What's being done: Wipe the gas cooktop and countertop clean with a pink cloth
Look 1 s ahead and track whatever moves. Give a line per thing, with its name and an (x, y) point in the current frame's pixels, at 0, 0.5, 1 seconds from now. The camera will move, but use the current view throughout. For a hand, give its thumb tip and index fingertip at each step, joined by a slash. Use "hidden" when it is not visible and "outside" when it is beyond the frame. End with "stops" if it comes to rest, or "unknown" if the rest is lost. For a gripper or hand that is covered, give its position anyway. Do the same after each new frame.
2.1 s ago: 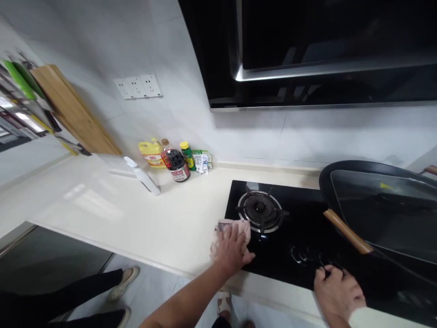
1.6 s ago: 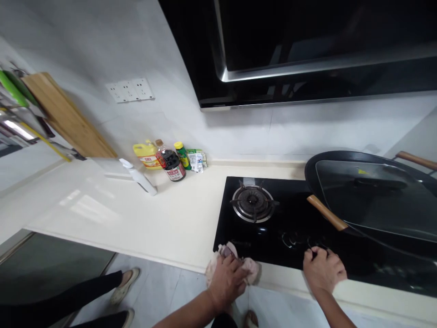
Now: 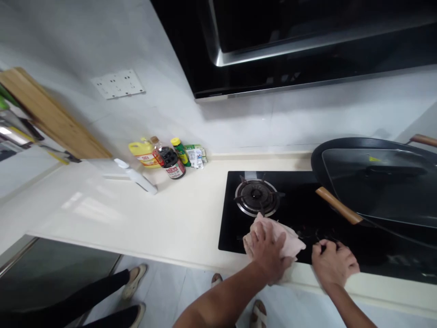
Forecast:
pink cloth: (274, 239) (225, 242) (271, 264)
left hand: (293, 261)/(284, 234) (224, 253)/(226, 238) (267, 282)/(270, 268)

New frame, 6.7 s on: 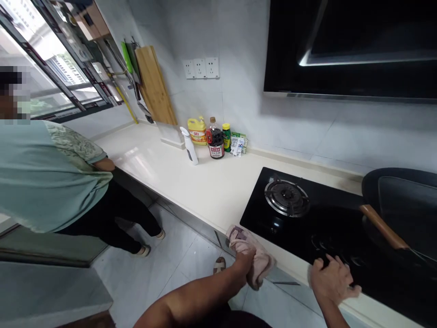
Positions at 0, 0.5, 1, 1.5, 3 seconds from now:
pink cloth: hidden (216, 199) (228, 218) (226, 218) (404, 286)
right hand: (322, 262)/(323, 255) (321, 259)/(322, 256) (322, 262)/(324, 258) (210, 232)/(218, 213) (390, 292)/(416, 296)

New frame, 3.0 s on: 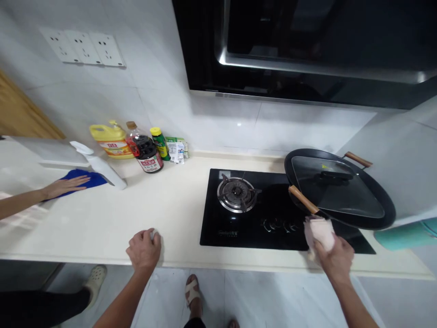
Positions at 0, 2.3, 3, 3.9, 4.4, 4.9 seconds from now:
pink cloth: (319, 234) (265, 188) (213, 175) (197, 171) (179, 192) (204, 185)
left hand: (154, 233)/(152, 231) (131, 233)/(129, 232) (131, 237)/(130, 234) (131, 241)/(131, 236) (130, 238)/(130, 234) (131, 236)/(130, 232)
right hand: (315, 243)/(325, 237) (262, 183)/(263, 179) (217, 175)/(213, 173) (185, 175)/(189, 169) (179, 191)/(175, 185) (199, 187)/(202, 182)

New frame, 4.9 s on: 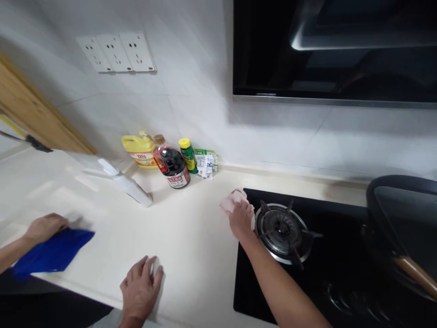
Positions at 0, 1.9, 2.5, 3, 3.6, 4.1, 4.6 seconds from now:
pink cloth: (236, 206) (262, 292) (262, 292) (250, 279) (283, 290) (301, 285) (313, 267)
left hand: (156, 268)/(155, 260) (156, 268)/(154, 260) (156, 270)/(154, 261) (156, 268)/(155, 259) (159, 260)/(155, 255) (155, 260)/(155, 253) (155, 258)/(155, 254)

